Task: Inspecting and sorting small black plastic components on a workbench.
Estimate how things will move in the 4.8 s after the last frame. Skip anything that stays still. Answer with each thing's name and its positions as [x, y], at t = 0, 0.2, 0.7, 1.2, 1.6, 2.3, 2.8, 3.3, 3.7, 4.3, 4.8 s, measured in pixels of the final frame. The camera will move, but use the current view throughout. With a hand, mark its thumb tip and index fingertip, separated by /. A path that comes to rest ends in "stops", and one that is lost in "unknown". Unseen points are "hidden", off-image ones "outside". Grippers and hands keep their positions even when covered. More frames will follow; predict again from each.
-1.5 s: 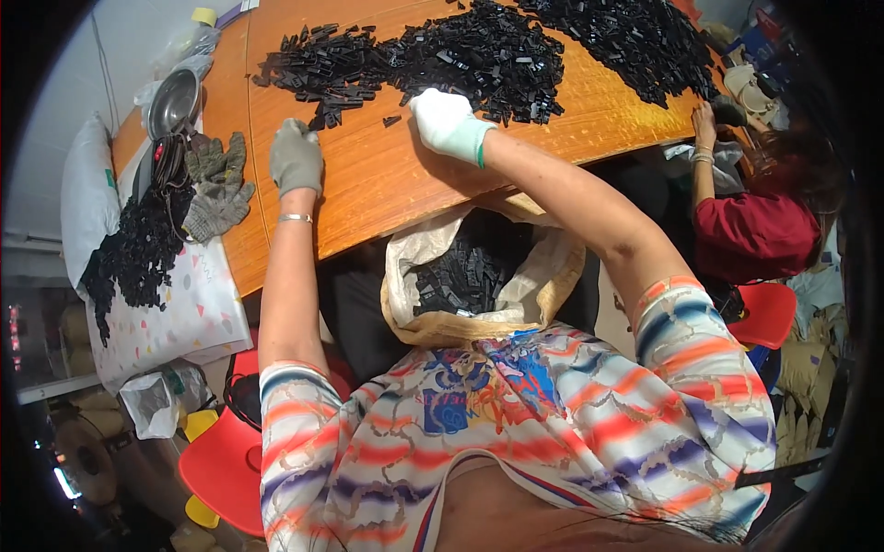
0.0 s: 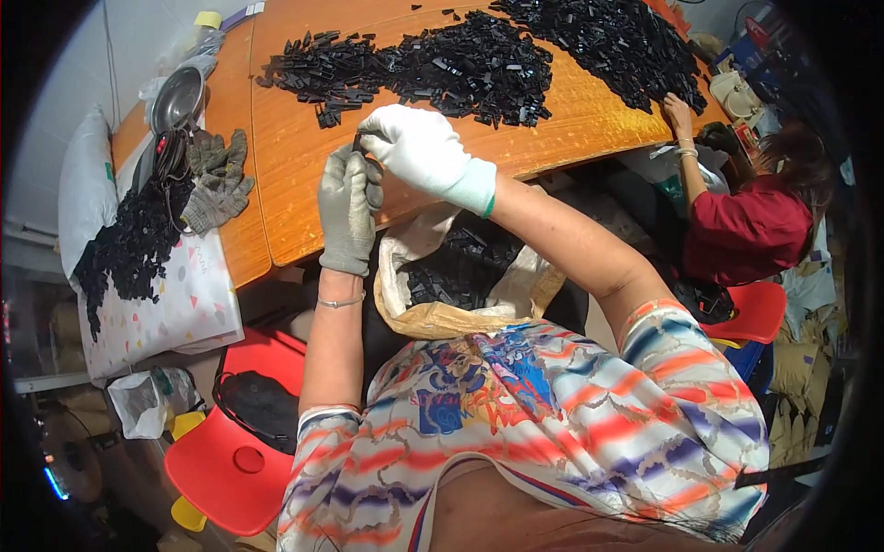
black tapered plastic shell: [356, 144] [359, 142] [379, 137] [391, 157] hidden hidden hidden hidden hidden hidden hidden
black tapered plastic shell: hidden hidden hidden hidden hidden hidden [329, 139] [333, 121] [343, 123] [354, 131] [363, 129]
left hand: [355, 153]/[367, 147] [360, 154]/[366, 148] [372, 139]/[386, 146] [383, 168]/[392, 170] [433, 240]/[442, 245] [326, 119]/[319, 118] [313, 144]/[306, 136] [324, 131]/[337, 123] [341, 132]/[351, 130] [353, 139]/[357, 134] [358, 139]/[365, 135]
right hand: [366, 140]/[366, 130] [369, 147]/[374, 137] [384, 140]/[391, 132] [413, 141]/[395, 139] [422, 203]/[445, 207] [383, 125]/[392, 122] [392, 151]/[396, 151] [362, 119]/[352, 116] [359, 111]/[357, 101] [366, 121]/[363, 111] [371, 131]/[377, 121]

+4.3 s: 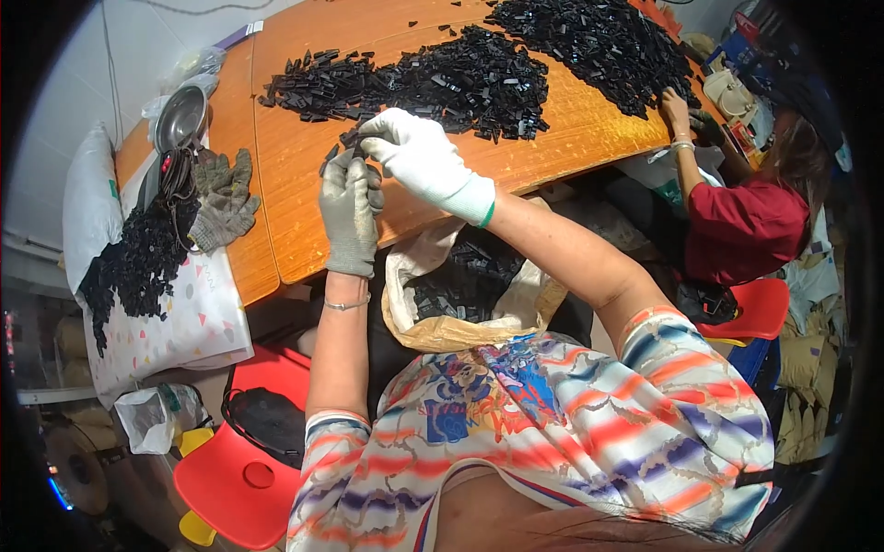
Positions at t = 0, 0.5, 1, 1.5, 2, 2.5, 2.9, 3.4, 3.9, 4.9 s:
black tapered plastic shell: [358, 150] [366, 147] [383, 161] [399, 174] hidden hidden hidden hidden hidden hidden
black tapered plastic shell: [329, 157] [329, 157] [329, 157] [329, 157] [329, 157] [331, 155] [339, 150] [350, 164] [354, 164] [382, 170]
left hand: [356, 158]/[360, 152] [362, 158]/[368, 154] [376, 155]/[387, 166] [391, 184]/[403, 188] [438, 254]/[442, 243] [330, 163]/[317, 155] [338, 165]/[334, 158] [346, 171]/[360, 159] [351, 171]/[361, 160] [376, 172]/[385, 187]
right hand: [369, 140]/[366, 130] [374, 149]/[380, 139] [391, 161]/[398, 154] [412, 159]/[399, 159] [414, 161]/[431, 163] [400, 115]/[404, 111] [403, 134]/[404, 132] [377, 151]/[387, 153] [364, 150]/[360, 144] [391, 184]/[395, 176]

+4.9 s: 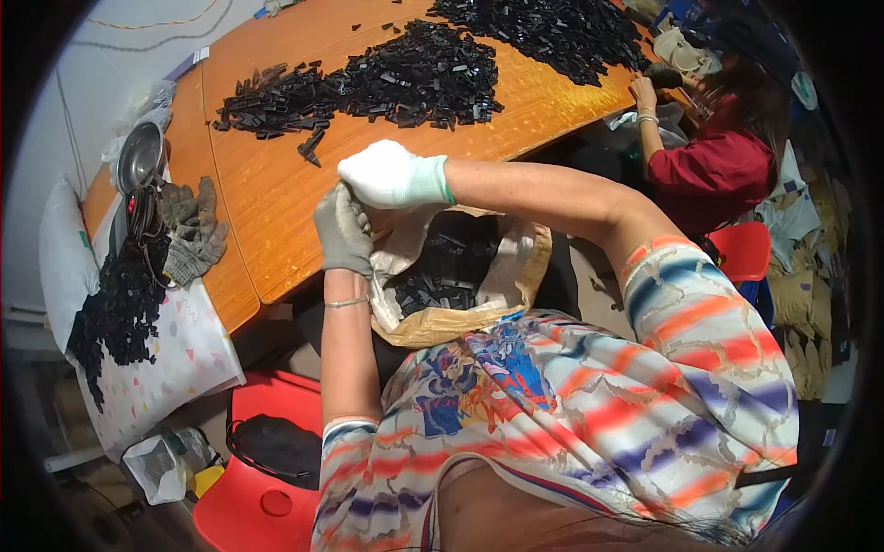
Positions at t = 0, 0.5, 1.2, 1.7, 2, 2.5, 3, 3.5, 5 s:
left hand: [338, 179]/[349, 192] [347, 183]/[359, 187] [366, 212]/[360, 192] [315, 159]/[314, 135] [318, 170]/[304, 153] [307, 178]/[311, 164] [300, 178]/[318, 166] [312, 175]/[321, 167] [397, 228]/[408, 229]
right hand: [355, 188]/[357, 180] [365, 150]/[359, 162] [384, 114]/[384, 113] [371, 116]/[369, 114] [381, 120]/[377, 118] [331, 149]/[336, 154] [323, 153]/[315, 145] [319, 155]/[312, 146] [380, 197]/[389, 190]

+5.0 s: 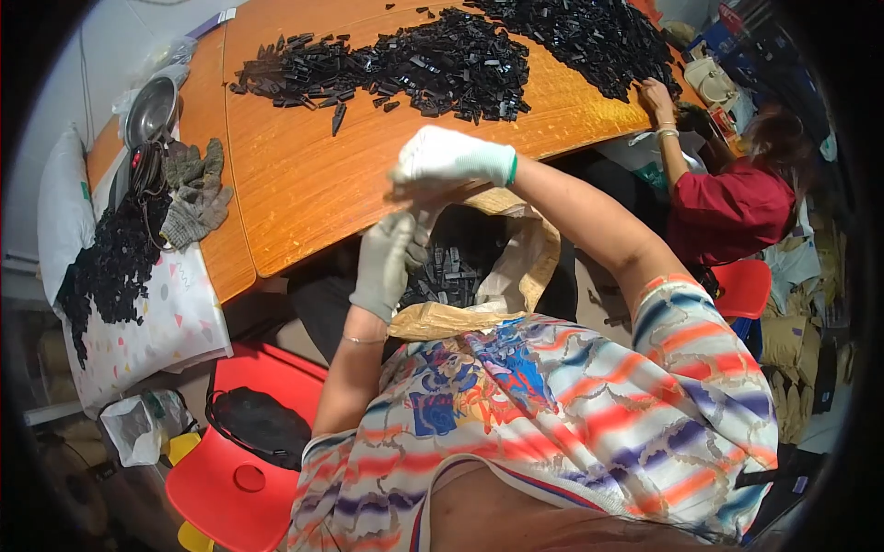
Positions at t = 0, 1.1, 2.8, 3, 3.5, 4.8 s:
black tapered plastic shell: [338, 119] [330, 139] [358, 154] [362, 153] [371, 150] hidden
left hand: [407, 216]/[417, 219] [341, 144]/[328, 135] [355, 161]/[366, 159] [355, 159]/[369, 163] [366, 159]/[378, 164] [346, 102]/[333, 104]
right hand: [393, 182]/[404, 177] [372, 128]/[373, 129] [367, 159]/[366, 149] [370, 165]/[372, 157] [389, 134]/[380, 137] [383, 117]/[384, 114]

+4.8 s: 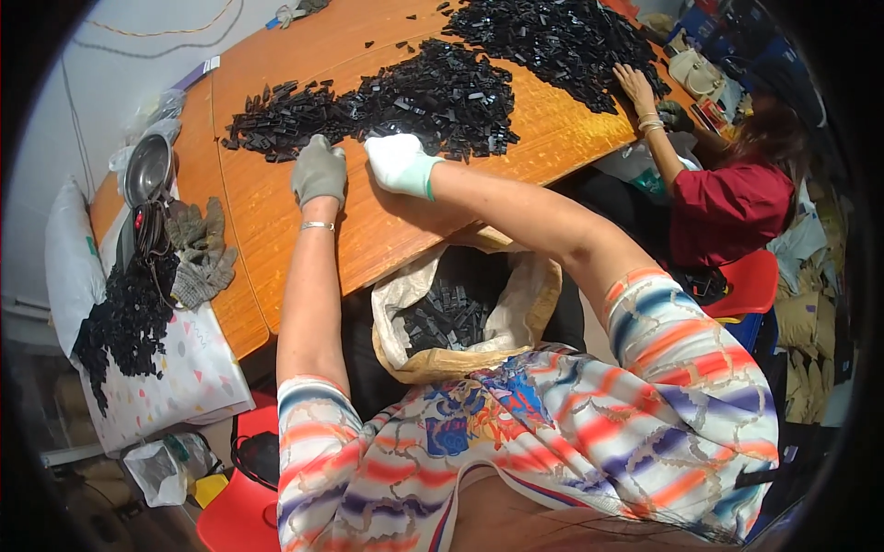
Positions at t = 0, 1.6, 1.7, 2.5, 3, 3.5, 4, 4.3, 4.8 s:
black tapered plastic shell: hidden [348, 180] [348, 180] [363, 186] [373, 191] hidden hidden hidden hidden
left hand: [336, 148]/[324, 151] [343, 185]/[355, 179] [344, 185]/[356, 179] [356, 194]/[368, 201] [372, 200]/[383, 203] [410, 263]/[426, 268] [323, 200]/[321, 183] [292, 164]/[297, 155] [289, 167]/[289, 159]
right hand: [374, 161]/[375, 157] [356, 170]/[353, 164] [357, 169]/[353, 162] [368, 196]/[371, 190] [382, 180]/[381, 180] [403, 240]/[418, 243] [365, 143]/[366, 139] [360, 164]/[360, 159] [349, 183]/[365, 174]

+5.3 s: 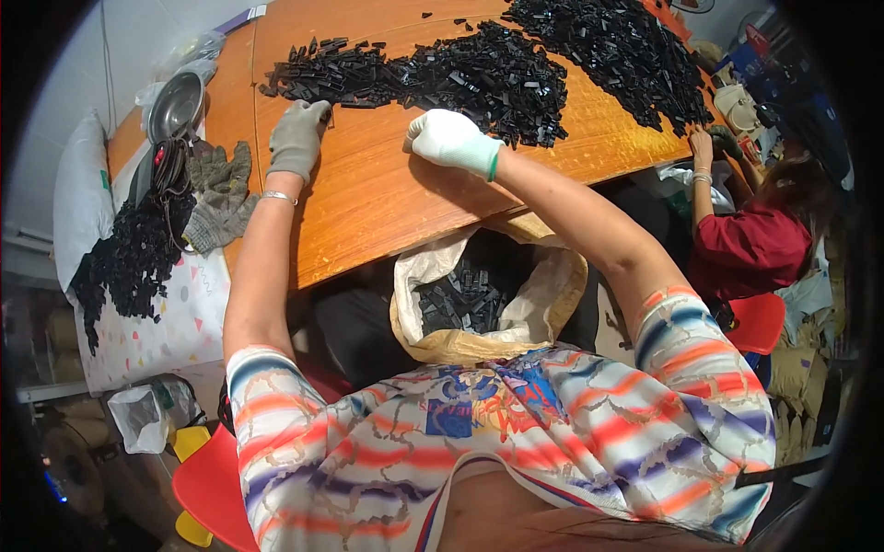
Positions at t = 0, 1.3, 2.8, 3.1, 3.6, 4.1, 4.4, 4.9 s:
black tapered plastic shell: [329, 119] [370, 152] hidden hidden hidden hidden hidden hidden
black tapered plastic shell: hidden [287, 132] [287, 132] [287, 132] [287, 132] [287, 132] [287, 132] [317, 154]
bunch of black plastic parts: hidden hidden hidden [360, 104] [363, 111] [396, 149] stops
left hand: [313, 118]/[322, 103] [364, 159]/[377, 155] [454, 263]/[459, 260] [415, 247]/[415, 227] [309, 131]/[305, 109] [361, 171]/[361, 141] [335, 185]/[331, 159] [371, 174]/[355, 170]
right hand: [410, 147]/[408, 148] [378, 148]/[374, 141] [429, 200]/[437, 199] [385, 103]/[378, 100] [381, 106]/[379, 104] [424, 138]/[410, 126] [423, 151]/[417, 144] [426, 143]/[428, 141]

